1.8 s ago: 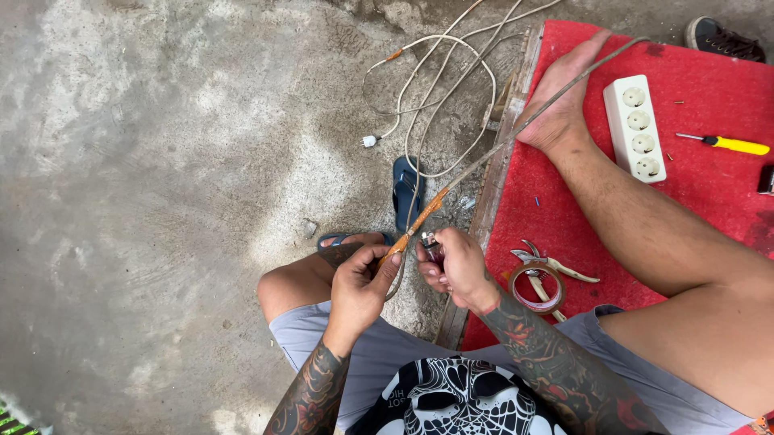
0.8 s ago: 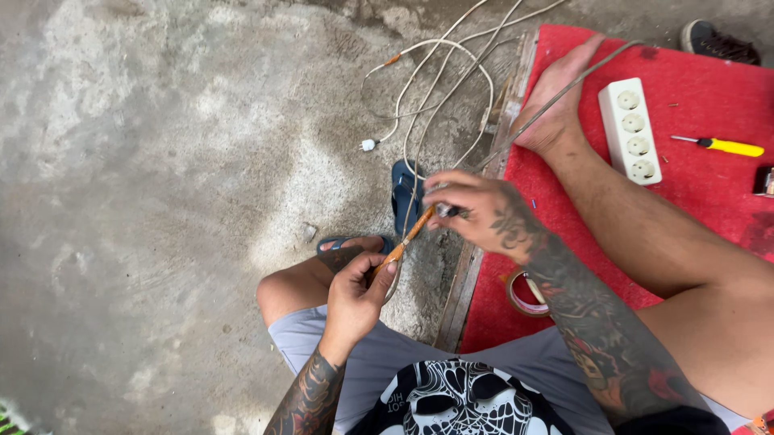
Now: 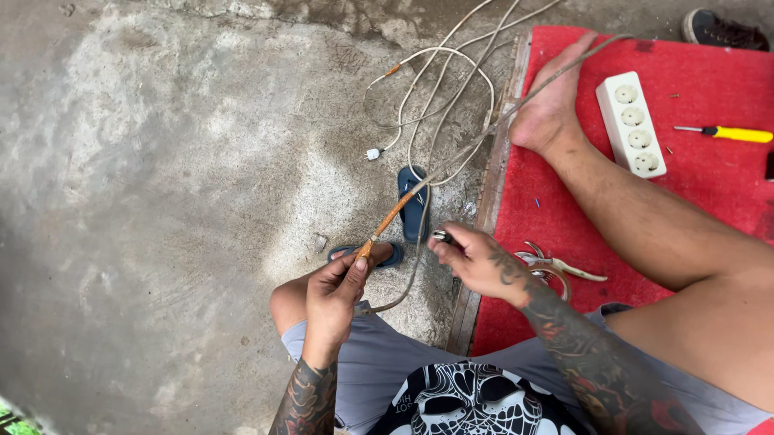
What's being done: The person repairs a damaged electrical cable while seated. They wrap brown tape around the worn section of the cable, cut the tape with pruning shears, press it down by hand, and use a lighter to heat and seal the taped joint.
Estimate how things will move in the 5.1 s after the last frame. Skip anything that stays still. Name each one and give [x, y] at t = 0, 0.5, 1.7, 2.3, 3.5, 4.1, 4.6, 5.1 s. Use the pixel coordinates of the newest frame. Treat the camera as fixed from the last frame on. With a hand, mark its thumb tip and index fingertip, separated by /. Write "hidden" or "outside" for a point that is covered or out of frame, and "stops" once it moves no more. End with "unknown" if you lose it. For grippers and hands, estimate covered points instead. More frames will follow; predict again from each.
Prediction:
grey-white electrical cable with brown taped joint: [382, 227] [406, 239] [442, 252] [393, 223] [379, 221] [389, 226] [383, 226] [382, 226]
purple lighter with metal top: [446, 238] [428, 268] [446, 282] [429, 243] [393, 232] [415, 225] [429, 225] [421, 244]
left hand: [364, 262]/[373, 256] [384, 276]/[385, 259] [412, 285]/[404, 279] [374, 264]/[371, 267] [354, 257]/[355, 268] [366, 260]/[363, 268] [361, 264]/[362, 269] [359, 264]/[358, 270]
right hand: [436, 244]/[434, 238] [425, 247]/[438, 284] [448, 266]/[447, 295] [427, 226]/[432, 259] [396, 213]/[390, 241] [417, 227]/[401, 202] [427, 244]/[416, 205] [419, 219]/[423, 253]

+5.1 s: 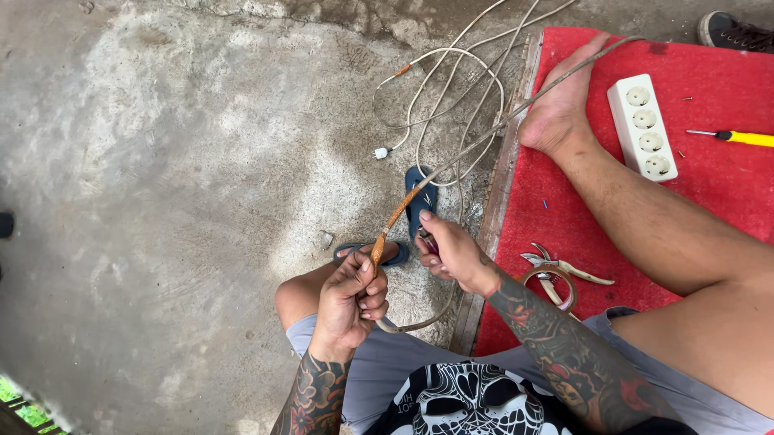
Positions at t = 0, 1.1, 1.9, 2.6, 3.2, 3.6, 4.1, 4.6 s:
grey-white electrical cable with brown taped joint: [389, 224] [427, 244] [432, 249] [438, 253] [437, 254] [436, 251] [438, 251] [430, 259]
purple lighter with metal top: [428, 243] [459, 239] [470, 243] [452, 271] [476, 248] [441, 282] [446, 281] [448, 280]
left hand: [366, 261]/[365, 267] [401, 279]/[389, 277] [405, 283]/[395, 279] [408, 286]/[399, 283] [410, 286]/[399, 282] [410, 281]/[401, 276] [410, 282]/[397, 278] [416, 286]/[402, 261]
right hand: [427, 218]/[429, 252] [461, 223]/[458, 249] [472, 228]/[466, 252] [455, 256]/[452, 281] [475, 234]/[468, 256] [441, 261]/[436, 288] [447, 265]/[442, 291] [438, 280]/[425, 258]

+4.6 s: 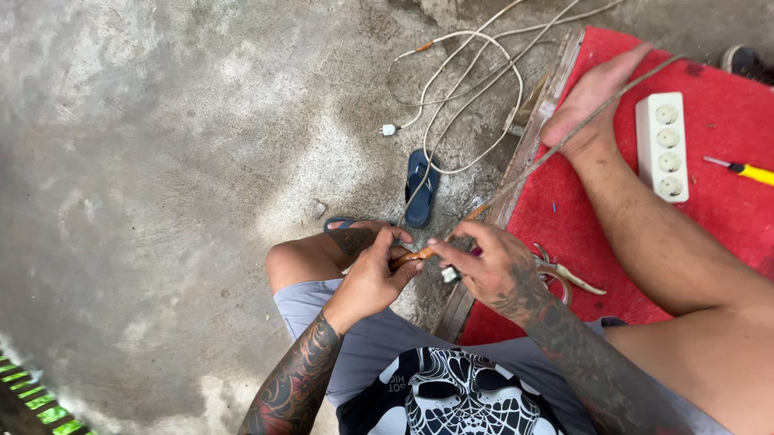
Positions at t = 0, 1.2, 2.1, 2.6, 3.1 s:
grey-white electrical cable with brown taped joint: [440, 244] outside hidden outside [429, 172]
purple lighter with metal top: [457, 268] outside outside [415, 60] [453, 225]
left hand: [421, 268]/[410, 242] [168, 1]/[193, 89] outside/[60, 109] [194, 69]/[224, 124] [351, 217]/[355, 240]
right hand: [446, 267]/[438, 243] outside unknown

